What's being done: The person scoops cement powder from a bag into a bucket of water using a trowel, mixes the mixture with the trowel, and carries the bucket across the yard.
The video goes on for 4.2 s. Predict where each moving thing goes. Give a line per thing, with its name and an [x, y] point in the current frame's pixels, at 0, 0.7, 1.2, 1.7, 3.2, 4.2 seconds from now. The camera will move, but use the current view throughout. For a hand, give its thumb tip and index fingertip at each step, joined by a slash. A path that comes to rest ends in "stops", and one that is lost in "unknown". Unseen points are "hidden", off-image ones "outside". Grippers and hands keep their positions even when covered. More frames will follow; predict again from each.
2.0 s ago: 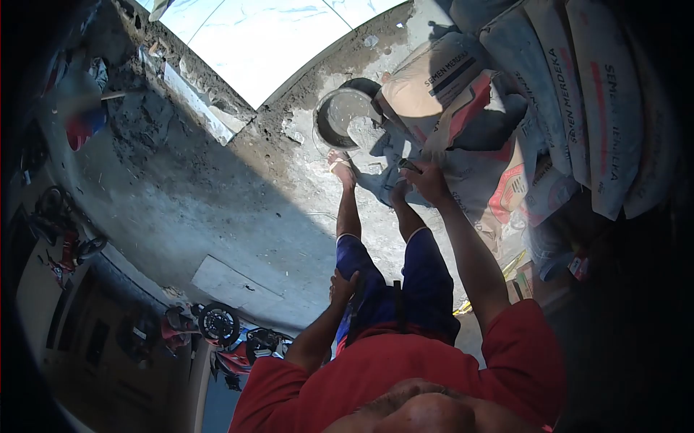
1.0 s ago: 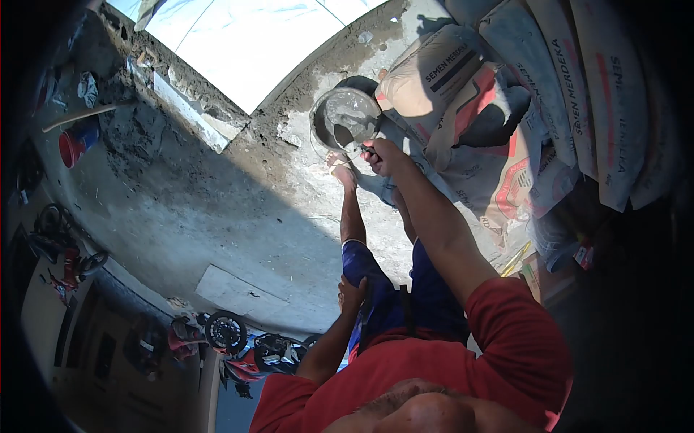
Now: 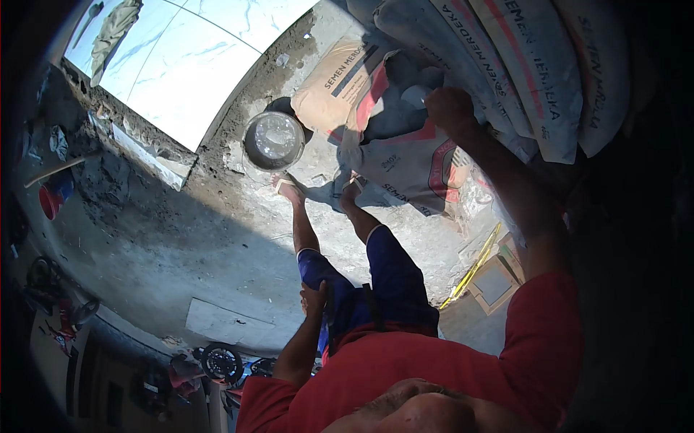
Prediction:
metal trowel with dark handle: [420, 97] [406, 73] [407, 100] [389, 109] [399, 123] [339, 163]
right hand: [437, 103]/[439, 105] [421, 85]/[424, 85] [418, 108]/[421, 105] [412, 136]/[417, 122] [410, 120]/[412, 118] [384, 180]/[383, 170]

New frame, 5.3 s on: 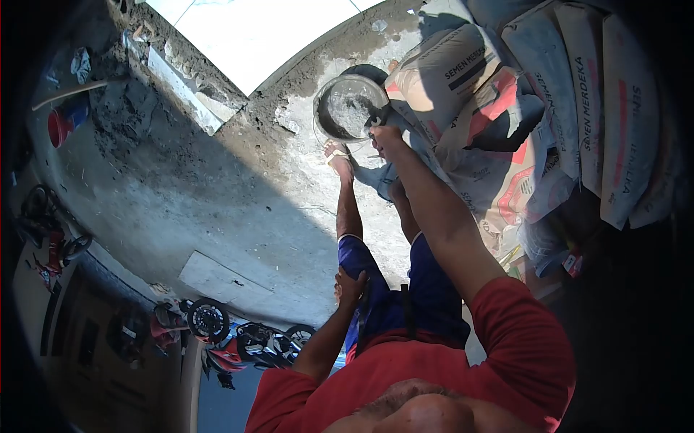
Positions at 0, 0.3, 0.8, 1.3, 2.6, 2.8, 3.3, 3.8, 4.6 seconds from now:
metal trowel with dark handle: [368, 117] [368, 121] [379, 143] [539, 159] [500, 142] [498, 143] [513, 162] [385, 143] [367, 128]
right hand: [370, 129]/[374, 136] [373, 128]/[374, 132] [390, 150]/[396, 164] [547, 202]/[540, 199] [513, 164]/[512, 152] [511, 167]/[506, 163] [534, 203]/[529, 202] [409, 171]/[408, 180] [381, 129]/[383, 135]

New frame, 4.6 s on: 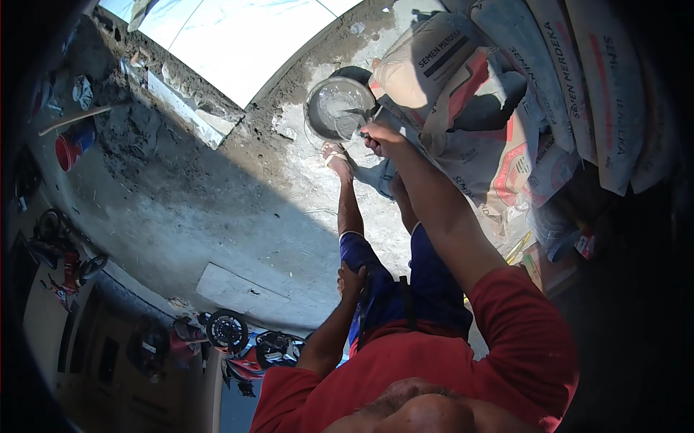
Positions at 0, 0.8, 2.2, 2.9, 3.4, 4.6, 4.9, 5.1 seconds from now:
metal trowel with dark handle: [351, 124] [530, 111] [481, 103] [491, 147] [363, 135] [400, 147] [525, 134] [518, 96]
left hand: [365, 267]/[341, 262] [376, 265]/[351, 258] [372, 266]/[347, 259] [368, 265]/[344, 259] [364, 267]/[340, 260] [373, 267]/[351, 260] [376, 266]/[354, 260] [381, 263]/[358, 256]
right hand: [365, 123]/[367, 129] [554, 128]/[553, 121] [497, 107]/[495, 104] [534, 174]/[530, 156] [385, 158]/[387, 164] [431, 176]/[430, 180] [534, 178]/[531, 175] [519, 125]/[517, 126]

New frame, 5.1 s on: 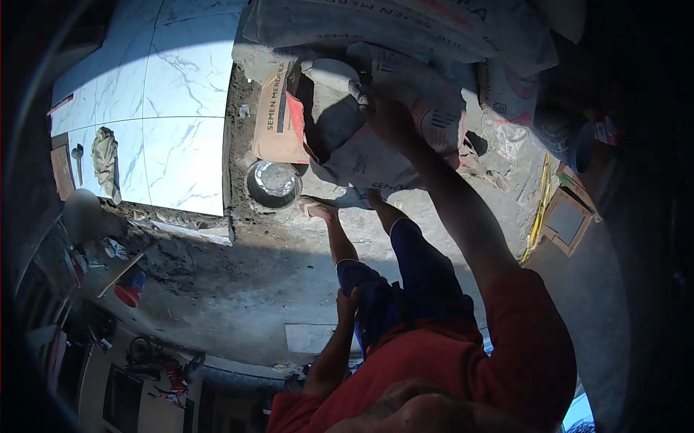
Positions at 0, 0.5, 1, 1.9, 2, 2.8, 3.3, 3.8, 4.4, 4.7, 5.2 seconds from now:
metal trowel with dark handle: [342, 81] [340, 123] [337, 143] [345, 125] [348, 124] [269, 208] [264, 196] [263, 192] [255, 188] [257, 194] [325, 138]
right hand: [364, 107]/[372, 105] [364, 141]/[362, 130] [372, 148]/[363, 140] [380, 122]/[380, 118] [388, 119]/[388, 112] [284, 212]/[294, 215] [270, 198]/[273, 197] [276, 201]/[281, 193] [270, 196]/[274, 191] [281, 202]/[278, 192] [366, 149]/[365, 125]

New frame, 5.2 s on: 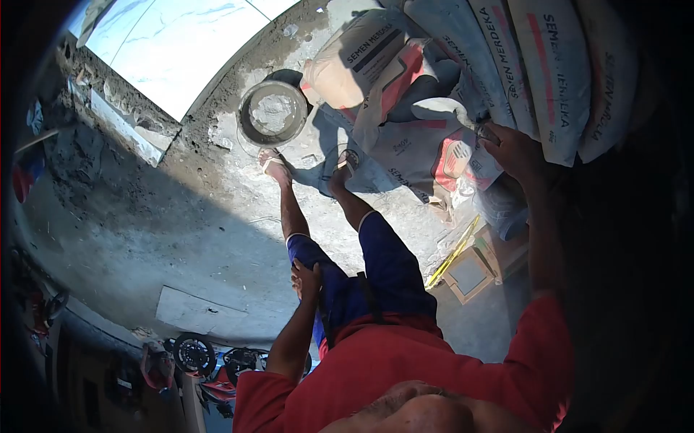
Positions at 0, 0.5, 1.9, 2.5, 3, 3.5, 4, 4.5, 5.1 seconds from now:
metal trowel with dark handle: [447, 111] [442, 93] [426, 105] [453, 85] [354, 132] [289, 124] [298, 18] [325, 0] [325, 5]
left hand: [317, 265]/[293, 261] [323, 263]/[299, 260] [317, 266]/[294, 260] [320, 265]/[296, 259] [318, 266]/[293, 259] [308, 254]/[283, 250] [291, 242]/[270, 238] [274, 230]/[257, 226] [273, 229]/[257, 226]
right hand: [485, 143]/[488, 128] [449, 70]/[448, 67] [438, 107]/[445, 110] [479, 117]/[475, 122] [373, 165]/[373, 174] [306, 131]/[299, 143] [284, 38]/[277, 43] outside/[319, 0] [330, 7]/[328, 9]

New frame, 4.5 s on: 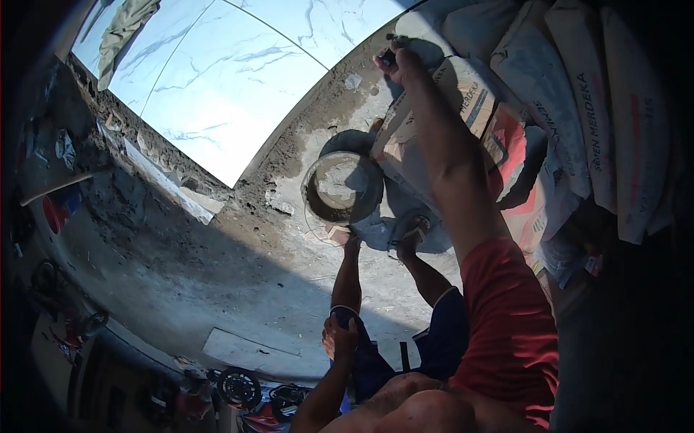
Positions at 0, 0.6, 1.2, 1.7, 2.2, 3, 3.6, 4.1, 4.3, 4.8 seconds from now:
metal trowel with dark handle: [395, 47] [395, 52] [382, 58] [344, 143] [326, 203] [373, 105] [383, 58] [380, 68] [380, 81] [340, 192]
right hand: [392, 43]/[387, 47] [402, 57]/[399, 57] [378, 60]/[379, 60] [323, 195]/[324, 198] [331, 229]/[330, 235] [370, 132]/[358, 135] [382, 63]/[379, 67] [376, 70]/[378, 73] [363, 75]/[368, 80] [337, 243]/[343, 243]

